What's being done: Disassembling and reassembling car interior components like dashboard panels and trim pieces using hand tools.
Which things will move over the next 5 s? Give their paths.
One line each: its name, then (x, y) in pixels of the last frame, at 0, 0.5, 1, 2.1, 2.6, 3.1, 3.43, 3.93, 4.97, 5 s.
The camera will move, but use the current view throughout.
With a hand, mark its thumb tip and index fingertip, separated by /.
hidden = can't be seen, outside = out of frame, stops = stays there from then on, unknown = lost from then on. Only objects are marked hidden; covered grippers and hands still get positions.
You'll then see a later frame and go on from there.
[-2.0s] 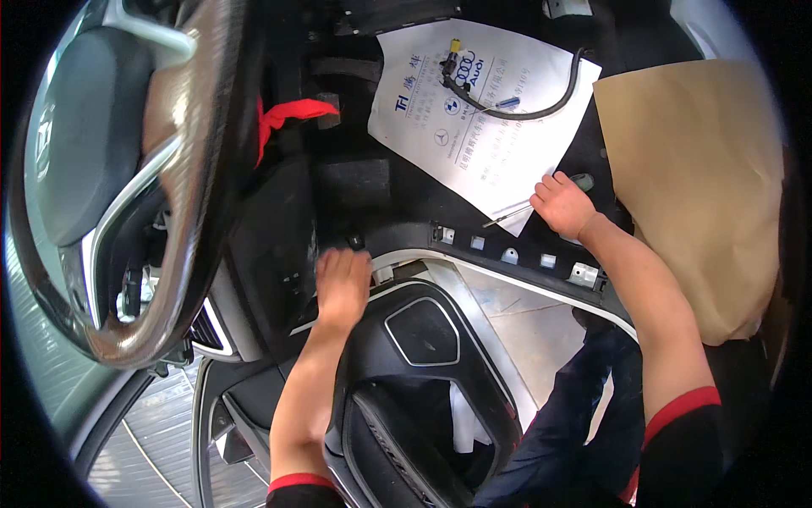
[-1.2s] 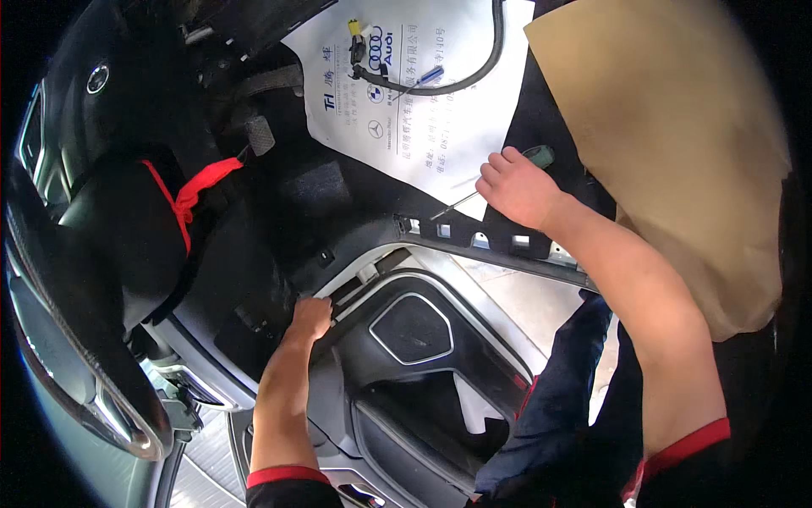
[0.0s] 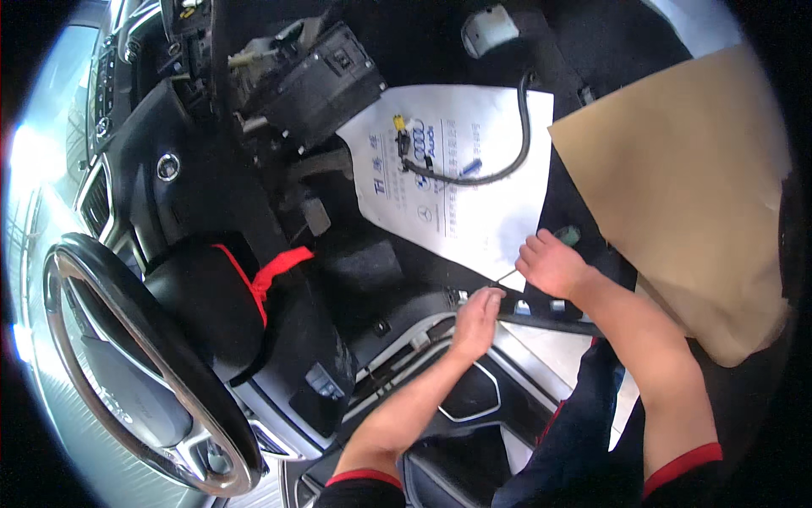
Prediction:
green-handled screwdriver: (533, 258) (530, 262) (528, 264) (558, 314) (613, 378) (636, 416) (640, 449) (692, 472) (660, 498) (659, 497)
left hand: (492, 295)/(494, 291) (337, 235)/(341, 227) (312, 253)/(314, 254) (539, 359)/(548, 356) (532, 387)/(541, 382) (559, 392)/(560, 392) (566, 397)/(567, 393) (610, 411)/(609, 407) (515, 305)/(511, 298) (512, 306)/(510, 299)
right hand: (533, 270)/(535, 266) (534, 271)/(536, 266) (534, 273)/(535, 267) (558, 330)/(558, 318) (608, 396)/(612, 381) (621, 443)/(646, 411) (628, 474)/(650, 449) (675, 489)/(689, 477) outside/(667, 492) outside/(668, 491)

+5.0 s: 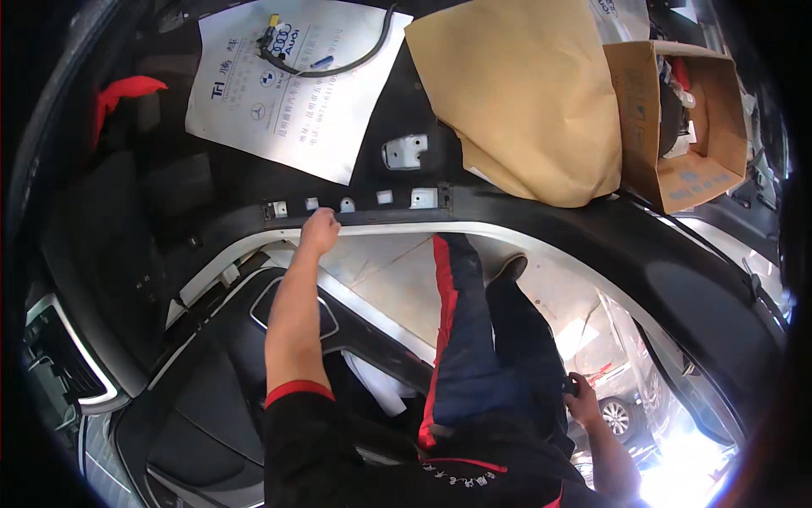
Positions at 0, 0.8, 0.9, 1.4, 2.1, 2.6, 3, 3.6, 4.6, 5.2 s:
green-handled screwdriver: (568, 382) (565, 376) (567, 376) (564, 363) (574, 384) (564, 389) (566, 391) (586, 401) (639, 390) (652, 370)
left hand: (328, 226)/(324, 221) (303, 226)/(298, 228) (320, 238)/(318, 241) (453, 285)/(449, 288) (494, 313)/(488, 310) (536, 307)/(527, 298) (564, 310)/(559, 297) (589, 327)/(587, 322) (617, 374)/(612, 370) (641, 379)/(638, 377)
right hand: (566, 396)/(573, 375) (560, 390)/(567, 368) (560, 389)/(567, 366) (562, 389)/(568, 368) (573, 390)/(569, 389) (564, 393)/(555, 397) (563, 396)/(549, 398) (582, 405)/(579, 400) (635, 396)/(633, 392) (651, 374)/(649, 372)

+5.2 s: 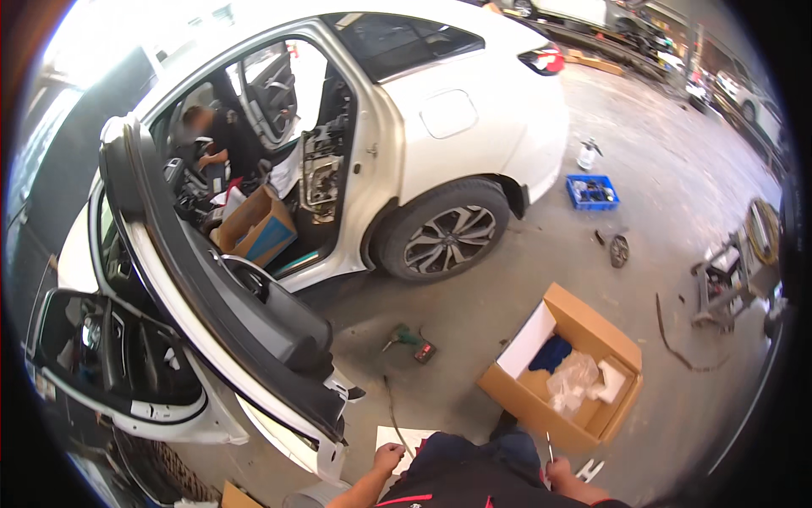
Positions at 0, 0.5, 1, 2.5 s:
green-handled screwdriver: (552, 457) (452, 351) (359, 310) hidden
left hand: (406, 447)/(405, 449) (417, 408)/(422, 411) (380, 333)/(389, 331) (312, 213)/(310, 215)
right hand: (552, 464)/(550, 464) (454, 361)/(448, 348) (373, 315)/(357, 309) (366, 156)/(367, 152)

